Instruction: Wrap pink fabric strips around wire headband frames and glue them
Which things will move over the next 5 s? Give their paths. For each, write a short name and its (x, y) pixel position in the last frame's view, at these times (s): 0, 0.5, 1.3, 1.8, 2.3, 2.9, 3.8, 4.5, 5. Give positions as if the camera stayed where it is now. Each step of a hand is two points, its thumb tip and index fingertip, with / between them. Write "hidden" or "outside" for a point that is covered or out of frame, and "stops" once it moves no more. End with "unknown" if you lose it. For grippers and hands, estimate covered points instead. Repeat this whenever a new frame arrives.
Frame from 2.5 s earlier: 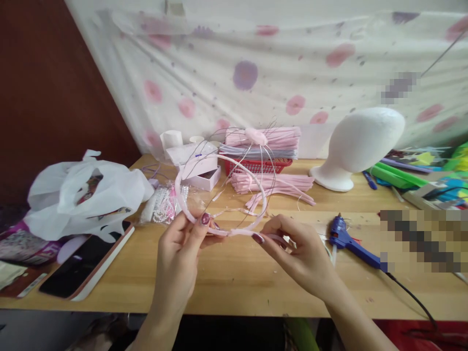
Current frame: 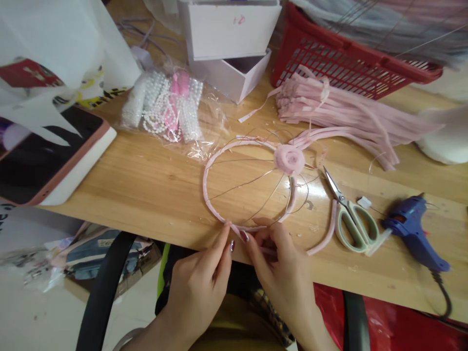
long pink fabric strip: (310, 251) (312, 251) (312, 248) (315, 248) (316, 250) (319, 253) (330, 251) (338, 241) (341, 244)
left hand: (223, 245)/(228, 224) (224, 241)/(229, 219) (228, 233)/(232, 221) (228, 234)/(232, 220) (231, 229)/(236, 220) (232, 222)/(236, 223) (237, 226)/(236, 229) stops
right hand: (251, 235)/(252, 229) (253, 234)/(252, 225) (267, 228)/(256, 237) (248, 232)/(254, 237) (251, 233)/(257, 237) (256, 228)/(255, 235) (257, 232)/(259, 223) (268, 227)/(261, 235) (268, 227)/(259, 232)

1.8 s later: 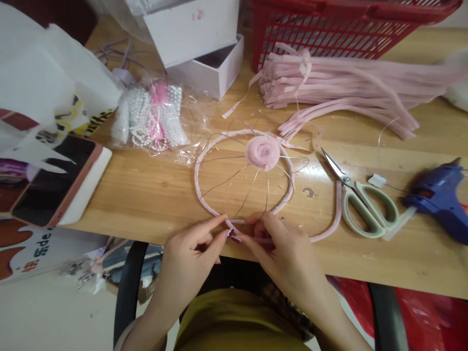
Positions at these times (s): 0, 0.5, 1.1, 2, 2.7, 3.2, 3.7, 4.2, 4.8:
pink-wrapped wire headband frame: (244, 176) (244, 176) (243, 176) (239, 179) (241, 179) (242, 181) (245, 181) (245, 183) (243, 187)
long pink fabric strip: (313, 239) (316, 240) (320, 243) (332, 240) (339, 228) (343, 232) (347, 238) (347, 241) (347, 244)
left hand: (223, 233)/(227, 218) (226, 227)/(231, 217) (226, 220)/(231, 221) (232, 224)/(232, 226) (229, 227)/(234, 232) (231, 225)/(235, 228) (236, 229)/(235, 227) (226, 225)/(228, 226) (231, 231)/(229, 226)
right hand: (240, 229)/(250, 232) (245, 230)/(253, 233) (250, 224)/(251, 230) (253, 228)/(254, 218) (262, 221)/(256, 230) (262, 221)/(255, 227) (263, 221)/(254, 228) (263, 221)/(254, 226) (260, 223)/(254, 231)

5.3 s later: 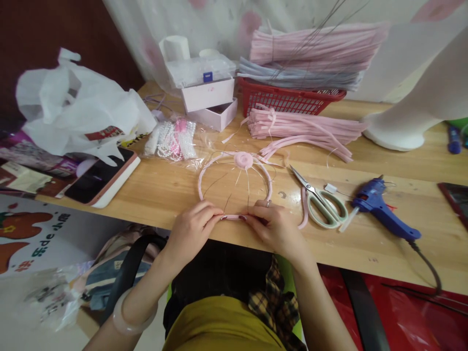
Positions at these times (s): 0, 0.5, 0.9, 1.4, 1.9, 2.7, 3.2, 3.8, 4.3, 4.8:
pink-wrapped wire headband frame: (235, 184) (236, 186) (233, 186) (233, 185) (227, 178) (236, 173) (229, 173) (223, 160) (221, 160) (230, 157)
long pink fabric strip: (303, 222) (304, 222) (300, 218) (297, 208) (261, 210) (275, 190) (243, 189) (244, 168) (241, 163) (251, 149)
left hand: (220, 213)/(222, 219) (166, 198)/(172, 209) (193, 208)/(197, 206) (221, 213)/(224, 217) (213, 200)/(214, 208) (198, 171)/(199, 181) (197, 173)/(189, 168) (104, 132)/(116, 181) (202, 169)/(205, 175) (97, 191)/(96, 190)
right hand: (245, 214)/(239, 219) (247, 216)/(242, 218) (249, 219)/(245, 209) (253, 216)/(247, 217) (278, 211)/(270, 215) (294, 193)/(289, 176) (257, 186)/(257, 193) (259, 166)/(256, 176) (249, 169)/(245, 168) (251, 160)/(255, 171)

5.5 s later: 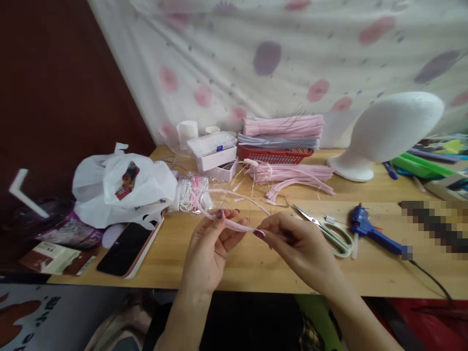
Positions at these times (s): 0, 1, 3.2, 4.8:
pink-wrapped wire headband frame: (240, 210) (252, 214) (263, 209) (260, 219)
long pink fabric strip: (250, 229) (267, 233) (296, 235) (302, 258)
left hand: (230, 213)/(228, 213) (248, 224)/(236, 213) (262, 217)/(254, 220) (267, 237)/(252, 237)
right hand: (257, 230)/(260, 237) (271, 231)/(278, 240) (371, 234)/(368, 226) unknown

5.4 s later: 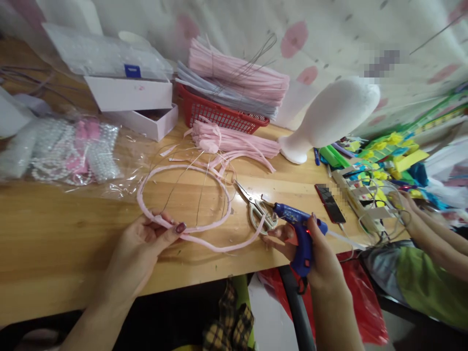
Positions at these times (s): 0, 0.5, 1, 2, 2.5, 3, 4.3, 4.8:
blue hot glue gun: (300, 231) (331, 160) (293, 254) (266, 261) (267, 257) (289, 248) (282, 241) (306, 202)
left hand: (183, 225)/(168, 222) (185, 223)/(168, 222) (184, 229)/(175, 225) (196, 233)/(183, 232) (196, 233)/(184, 233) (189, 226)/(171, 224) (186, 228)/(169, 224) (174, 223)/(159, 221)
right hand: (309, 217)/(292, 234) (345, 134)/(324, 153) (288, 271)/(275, 257) (267, 297)/(261, 269) (268, 295)/(259, 258) (292, 268)/(270, 260) (284, 255)/(264, 251) (295, 195)/(288, 200)

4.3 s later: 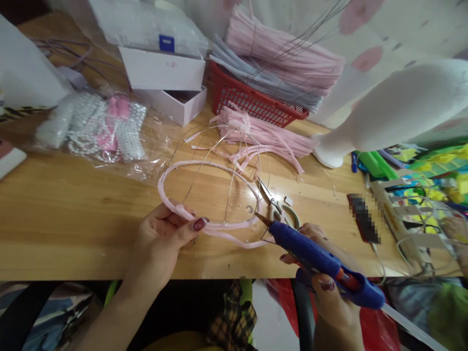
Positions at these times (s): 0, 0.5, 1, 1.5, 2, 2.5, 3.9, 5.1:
pink-wrapped wire headband frame: (210, 193) (207, 191) (209, 189) (206, 189) (207, 194) (208, 190) (225, 186) (224, 187)
long pink fabric strip: (244, 245) (240, 245) (242, 245) (238, 242) (239, 231) (228, 223) (232, 218) (218, 220)
blue hot glue gun: (318, 260) (343, 215) (331, 212) stops
left hand: (206, 223)/(188, 216) (194, 216)/(178, 210) (200, 217)/(185, 211) (192, 208)/(186, 208) (188, 208)/(183, 210) (178, 191)/(165, 197) (196, 184)/(201, 193) (196, 173)/(194, 180)
right hand: (320, 278)/(288, 263) (330, 205)/(317, 208) (308, 257)/(320, 258) (263, 257)/(252, 263) (270, 232)/(264, 244) (259, 211)/(252, 201) (260, 222)/(257, 233) (244, 236)/(228, 230)

